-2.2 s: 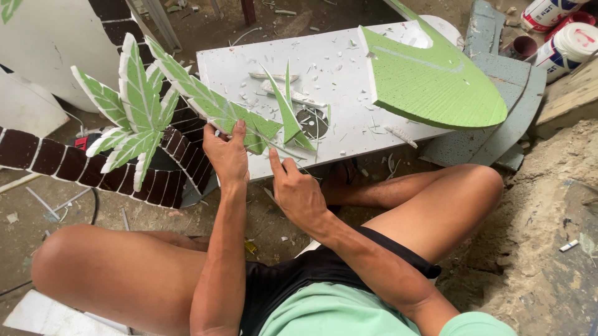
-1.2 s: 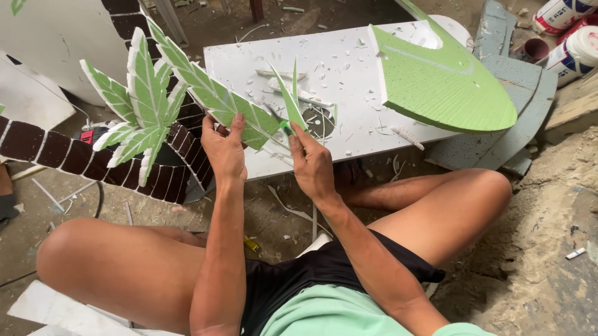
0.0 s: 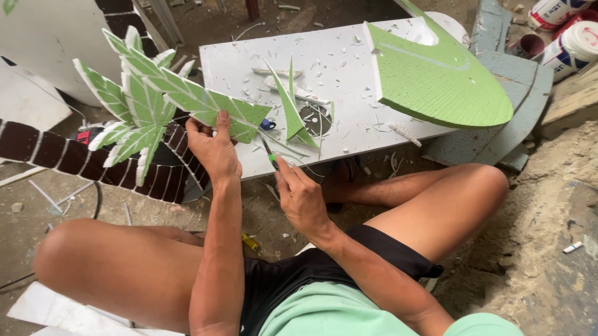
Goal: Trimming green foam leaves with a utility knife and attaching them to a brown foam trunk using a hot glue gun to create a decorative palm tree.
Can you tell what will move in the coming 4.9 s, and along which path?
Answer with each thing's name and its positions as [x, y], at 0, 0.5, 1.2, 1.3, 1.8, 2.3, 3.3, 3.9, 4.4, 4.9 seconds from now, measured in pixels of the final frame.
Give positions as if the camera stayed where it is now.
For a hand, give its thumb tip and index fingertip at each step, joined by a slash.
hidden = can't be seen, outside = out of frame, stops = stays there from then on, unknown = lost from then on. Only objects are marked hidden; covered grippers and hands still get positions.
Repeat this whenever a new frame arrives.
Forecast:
green foam leaf with white veins: [191, 95] [188, 94] [181, 95] [181, 95] [177, 92] [195, 94] [207, 97] [199, 96] [201, 93] [195, 90]
green utility knife: [272, 159] [263, 125] [270, 146] [271, 147] [281, 133] [265, 123] [277, 132] [291, 139] [283, 136] [283, 128]
left hand: [219, 110]/[203, 111] [222, 109]/[207, 112] [219, 110]/[204, 114] [219, 109]/[203, 112] [216, 113]/[200, 114] [221, 109]/[206, 109] [234, 112]/[220, 112] [234, 116]/[218, 118] [239, 114]/[225, 117] [233, 112]/[219, 118]
right hand: [276, 176]/[275, 159] [272, 144]/[265, 121] [273, 162]/[264, 133] [275, 167]/[264, 137] [288, 159]/[285, 133] [275, 132]/[270, 121] [285, 143]/[282, 132] [297, 153]/[292, 133] [284, 149]/[275, 123] [299, 160]/[294, 131]

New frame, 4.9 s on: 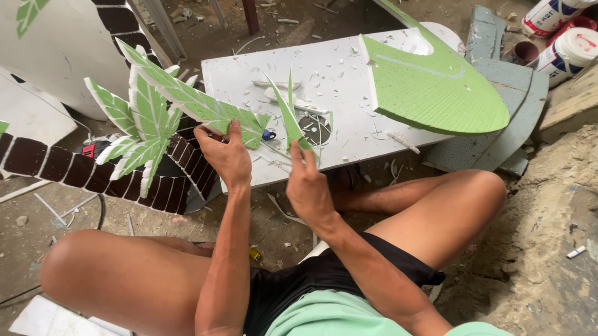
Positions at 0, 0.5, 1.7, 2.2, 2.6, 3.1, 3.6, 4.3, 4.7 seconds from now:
green foam leaf with white veins: [194, 103] [196, 103] [206, 105] [208, 103] [214, 104] [211, 104] [205, 103] stops
green utility knife: [280, 138] [280, 130] [277, 147] [290, 142] [280, 148] [281, 149] [288, 158] stops
left hand: [231, 123]/[218, 129] [228, 119]/[215, 123] [232, 119]/[218, 120] [237, 116]/[222, 118] [238, 120]/[224, 121] [241, 123]/[226, 125] [238, 121]/[221, 122] [244, 124]/[228, 124] [241, 119]/[224, 121]
right hand: [296, 169]/[292, 141] [284, 141]/[283, 129] [283, 157]/[279, 146] [295, 150]/[294, 140] [286, 158]/[283, 153] [285, 165]/[283, 145] [287, 173]/[280, 148] stops

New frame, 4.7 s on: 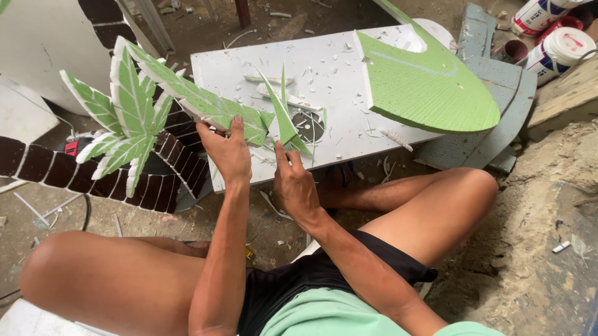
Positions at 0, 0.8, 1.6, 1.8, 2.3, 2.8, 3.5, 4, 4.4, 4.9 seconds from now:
green foam leaf with white veins: [200, 101] [228, 89] [255, 99] [275, 73] [160, 29] outside outside outside outside outside
green utility knife: [286, 155] [299, 124] [285, 128] [311, 105] [205, 66] outside outside outside outside outside
left hand: [236, 116]/[218, 118] [240, 116]/[217, 105] [247, 121]/[239, 112] [269, 152]/[267, 148] [89, 158]/[63, 162] outside outside outside outside outside
right hand: [284, 168]/[277, 144] [280, 127]/[290, 122] [263, 138]/[277, 135] [286, 107]/[301, 110] [190, 87]/[189, 60] outside outside outside outside outside

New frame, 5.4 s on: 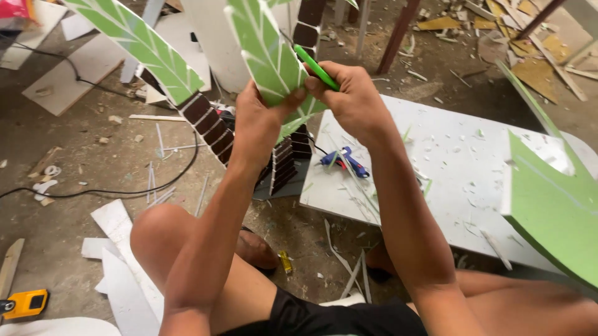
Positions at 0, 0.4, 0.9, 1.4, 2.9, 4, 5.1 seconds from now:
green foam leaf with white veins: [266, 49] [297, 54] [244, 82] [266, 98] [282, 103] [315, 86] [186, 28]
green utility knife: [312, 65] [338, 74] [352, 112] [350, 85] [330, 140] [370, 167] [370, 167]
left hand: [307, 93]/[291, 72] [312, 90]/[303, 74] [313, 96]/[297, 81] [326, 93]/[301, 84] [335, 101]/[316, 87] [321, 141]/[310, 113] [186, 71]/[169, 57]
right hand: [304, 82]/[295, 82] [326, 79]/[317, 75] [362, 125]/[342, 123] [351, 101]/[353, 87] [323, 155]/[323, 148] [382, 129]/[383, 115] [202, 41]/[193, 30]

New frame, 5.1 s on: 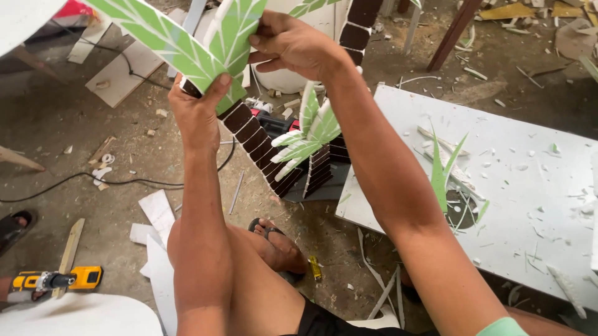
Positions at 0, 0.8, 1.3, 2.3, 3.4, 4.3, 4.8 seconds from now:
green foam leaf with white veins: [234, 30] [235, 21] [234, 17] [236, 23] [238, 21] [240, 17] [242, 26]
left hand: [231, 77]/[215, 61] [237, 78]/[225, 66] [239, 78]/[227, 66] [236, 78]/[223, 64] [234, 79]/[220, 62] [231, 77]/[219, 66] [235, 90]/[221, 89]
right hand: [249, 43]/[239, 31] [246, 26]/outside [245, 23]/outside [252, 31]/outside [249, 37]/[265, 6] [245, 61]/[245, 34] [248, 73]/[255, 46]

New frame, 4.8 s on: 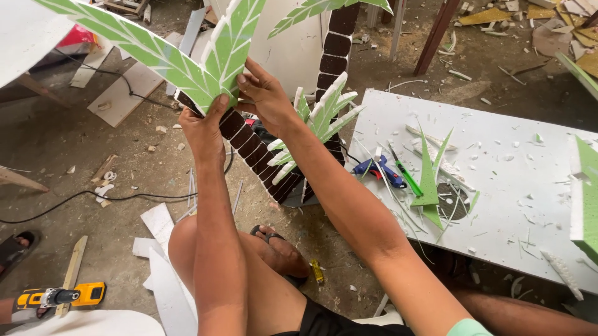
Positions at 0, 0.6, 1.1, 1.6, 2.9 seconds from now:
left hand: [228, 96]/[216, 96] [230, 95]/[222, 83] [230, 94]/[219, 87] [229, 93]/[220, 88] [229, 91]/[206, 88]
right hand: [240, 81]/[246, 57] [235, 75]/[237, 57] [230, 82]/[227, 58] [230, 78]/[228, 63] [274, 63]/[275, 42]

